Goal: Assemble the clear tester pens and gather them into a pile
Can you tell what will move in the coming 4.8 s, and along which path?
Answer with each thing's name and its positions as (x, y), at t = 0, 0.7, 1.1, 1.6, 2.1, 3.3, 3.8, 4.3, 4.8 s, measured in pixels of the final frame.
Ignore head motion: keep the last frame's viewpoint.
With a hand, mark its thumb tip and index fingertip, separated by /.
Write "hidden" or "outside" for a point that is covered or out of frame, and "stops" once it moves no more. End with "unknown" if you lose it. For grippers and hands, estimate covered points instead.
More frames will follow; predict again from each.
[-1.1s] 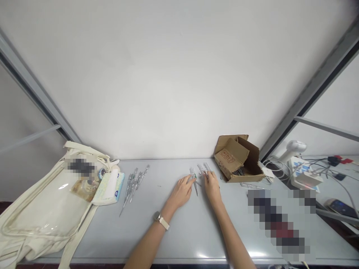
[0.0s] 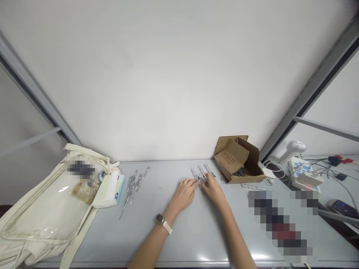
clear tester pen: (198, 179) (199, 178) (199, 178) (187, 179) (181, 183) (180, 187) (181, 187) (183, 188) (181, 190)
clear tester pen: (143, 178) (143, 178) (143, 178) (143, 178) (158, 181) (159, 180) (157, 182) (155, 185) (153, 188)
left hand: (193, 191)/(202, 182) (197, 190)/(203, 181) (192, 187)/(197, 180) (151, 174)/(150, 168) (163, 180)/(164, 179) (166, 182)/(170, 182) (168, 184)/(172, 184) (171, 187)/(172, 184) (171, 188)/(171, 187)

